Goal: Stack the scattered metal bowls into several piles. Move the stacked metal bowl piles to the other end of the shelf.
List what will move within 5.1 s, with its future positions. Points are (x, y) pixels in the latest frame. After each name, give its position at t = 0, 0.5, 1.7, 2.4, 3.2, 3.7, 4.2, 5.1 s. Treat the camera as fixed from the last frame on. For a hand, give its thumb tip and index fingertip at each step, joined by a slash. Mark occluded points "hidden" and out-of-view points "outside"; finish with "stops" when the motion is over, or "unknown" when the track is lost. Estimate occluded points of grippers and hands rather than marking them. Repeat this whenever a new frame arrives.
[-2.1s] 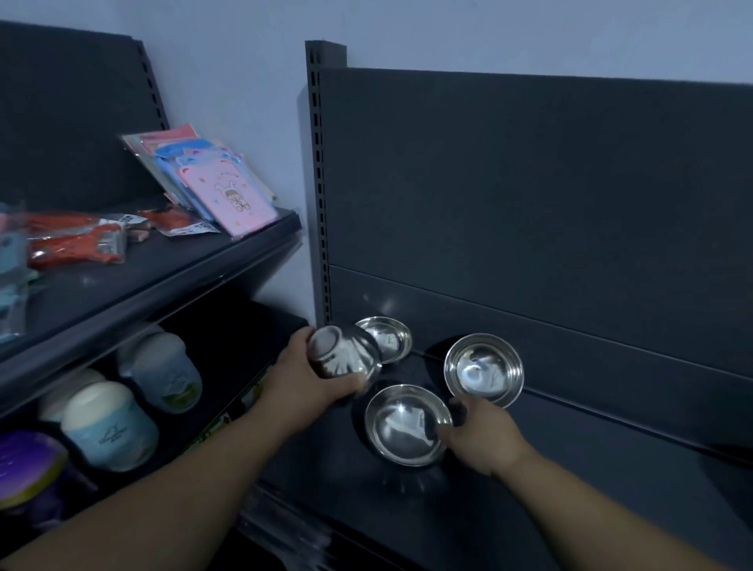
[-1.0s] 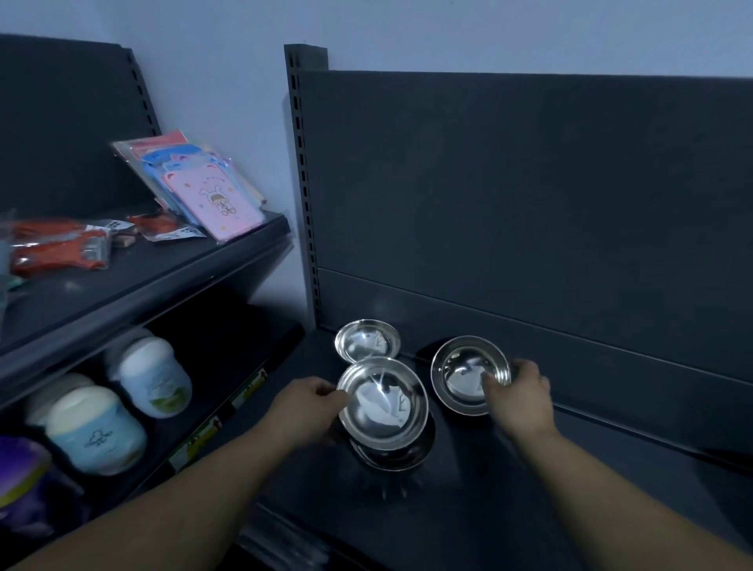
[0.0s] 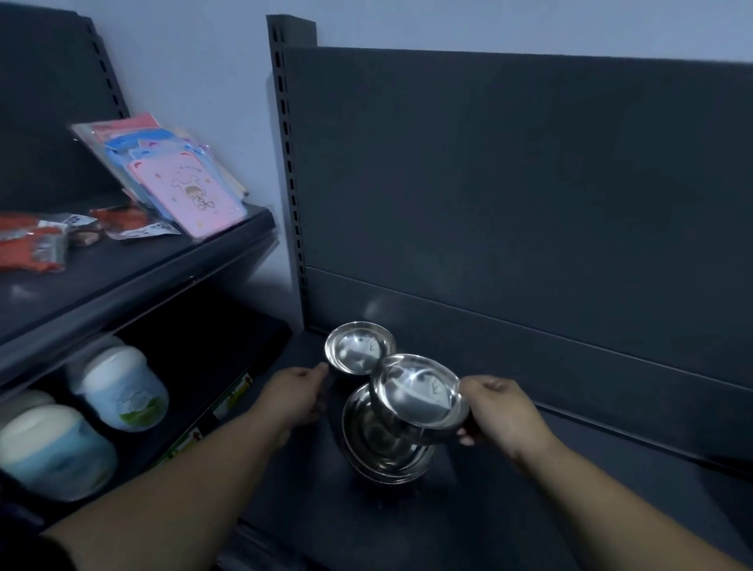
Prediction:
steel bowl: (419, 396) (401, 417) hidden hidden hidden hidden hidden hidden
steel bowl: (360, 348) (359, 349) (387, 414) (385, 408) outside hidden hidden hidden
left hand: (328, 361)/(328, 379) (339, 362)/(344, 365) (358, 394)/(356, 395) (349, 381)/(365, 391) outside/(562, 545) unknown
right hand: (458, 386)/(445, 400) (450, 409)/(436, 416) (430, 407)/(424, 406) (433, 403)/(423, 398) outside unknown

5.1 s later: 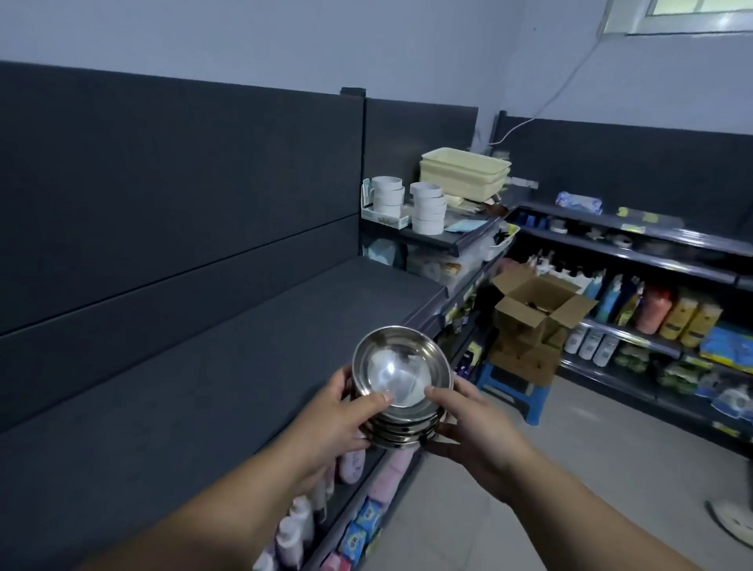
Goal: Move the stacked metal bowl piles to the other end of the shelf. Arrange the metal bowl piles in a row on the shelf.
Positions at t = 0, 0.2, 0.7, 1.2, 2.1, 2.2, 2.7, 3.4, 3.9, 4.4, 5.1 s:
steel bowl: (401, 377) (424, 330) (400, 269) (372, 252) (347, 254) stops
left hand: (394, 392)/(376, 359) (426, 336)/(406, 314) (402, 274)/(381, 256) (381, 251)/(362, 241) (357, 259)/(327, 261) (353, 272)/(322, 272) (248, 476)/(167, 473) unknown
right hand: (424, 390)/(418, 374) (447, 334)/(439, 325) (416, 268)/(410, 266) (386, 251)/(380, 250) (368, 249)/(364, 256) (375, 252)/(373, 265) (285, 421)/(260, 401) unknown

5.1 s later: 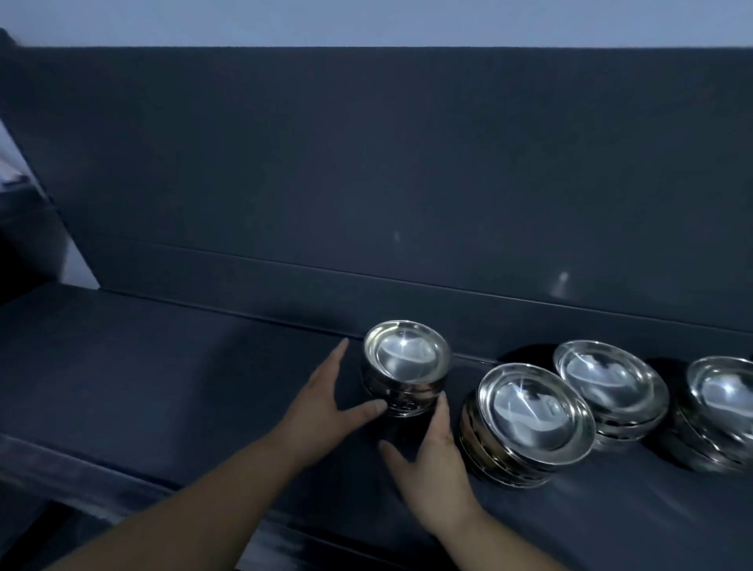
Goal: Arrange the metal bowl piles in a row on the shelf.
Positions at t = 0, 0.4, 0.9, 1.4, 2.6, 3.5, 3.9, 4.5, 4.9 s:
stack of steel bowls: (405, 366) (396, 358) (381, 376) outside hidden outside outside outside outside
left hand: (386, 406)/(346, 335) (376, 374)/(366, 319) (343, 397)/(352, 330) outside/(514, 564) unknown
right hand: (378, 444)/(440, 386) (377, 397)/(440, 340) (367, 407)/(417, 369) outside unknown

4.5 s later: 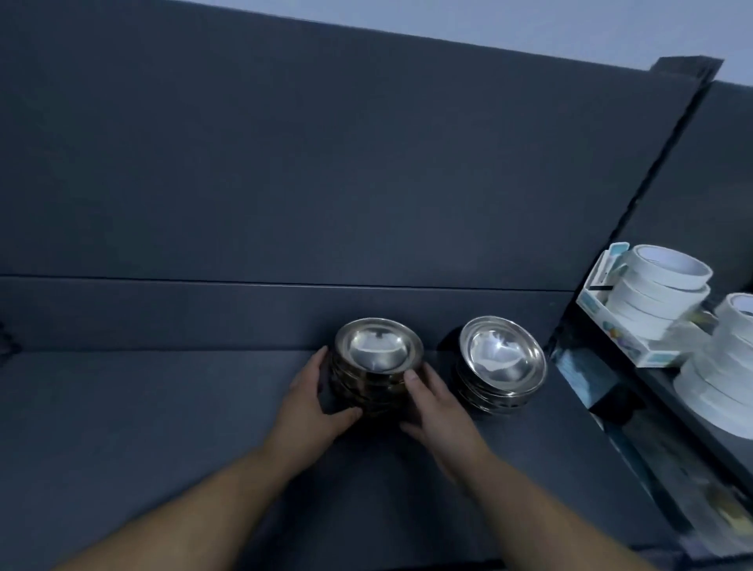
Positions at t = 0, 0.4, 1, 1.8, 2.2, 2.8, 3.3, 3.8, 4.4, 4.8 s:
stack of steel bowls: outside outside outside outside outside outside outside outside outside (269, 482)
left hand: (368, 416)/(329, 347) (293, 525)/(254, 467) unknown
right hand: (403, 372)/(408, 355) (355, 499)/(357, 468) outside outside outside outside outside outside unknown

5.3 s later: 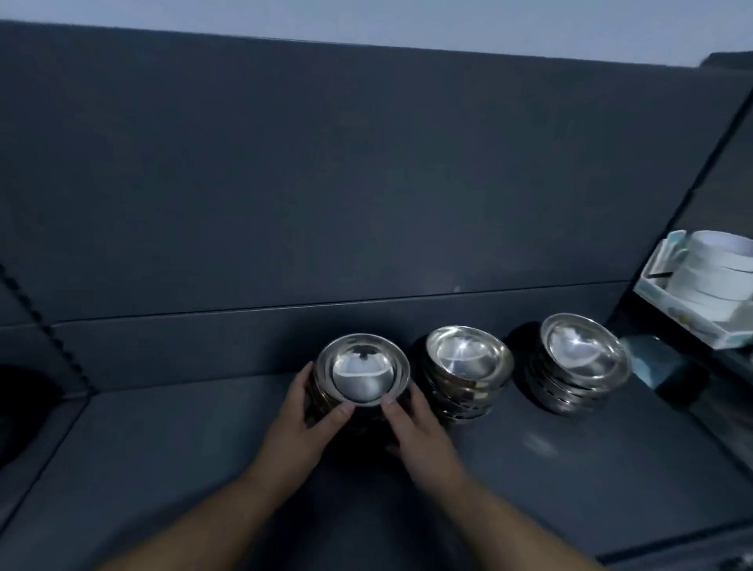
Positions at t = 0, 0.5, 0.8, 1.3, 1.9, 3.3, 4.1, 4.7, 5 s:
stack of steel bowls: outside outside outside outside outside outside outside outside (272, 480)
left hand: (348, 409)/(322, 361) (350, 398)/(314, 372) (293, 473)/(253, 429) outside outside outside unknown
right hand: (377, 395)/(387, 366) (366, 406)/(384, 381) (336, 478)/(346, 444) outside outside outside unknown

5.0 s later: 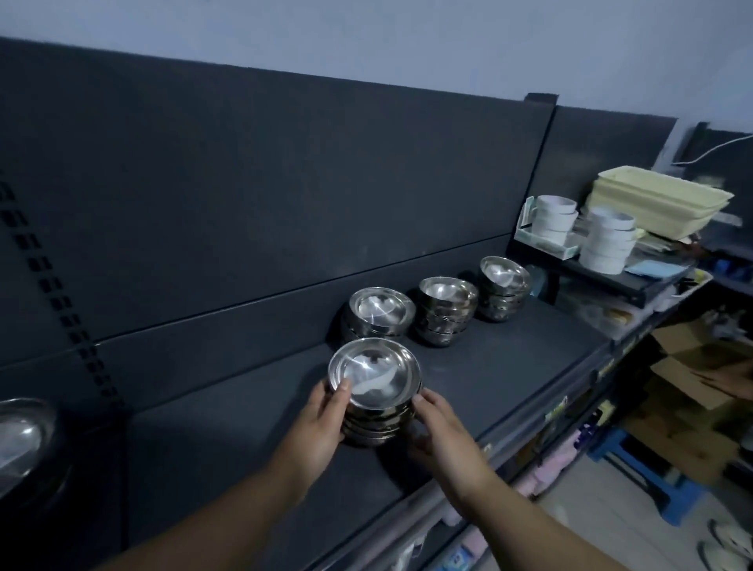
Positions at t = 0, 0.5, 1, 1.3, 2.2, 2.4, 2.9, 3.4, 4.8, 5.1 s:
stack of steel bowls: (374, 389) (306, 355) stops
stack of steel bowls: (26, 457) (26, 457) (26, 457) (26, 457) (26, 457) (26, 457) (12, 474) outside (352, 446) (323, 453)
left hand: (354, 377)/(353, 370) (286, 343)/(284, 348) (315, 434)/(269, 425) (271, 524)/(214, 502) outside outside outside outside (364, 525)/(319, 453) (337, 520)/(280, 463)
right hand: (410, 394)/(410, 385) (335, 364)/(333, 352) (358, 425)/(352, 403) (334, 497)/(320, 457) outside outside/(76, 504) outside/(52, 460) outside/(61, 485) (373, 522)/(383, 435) (345, 523)/(348, 439)

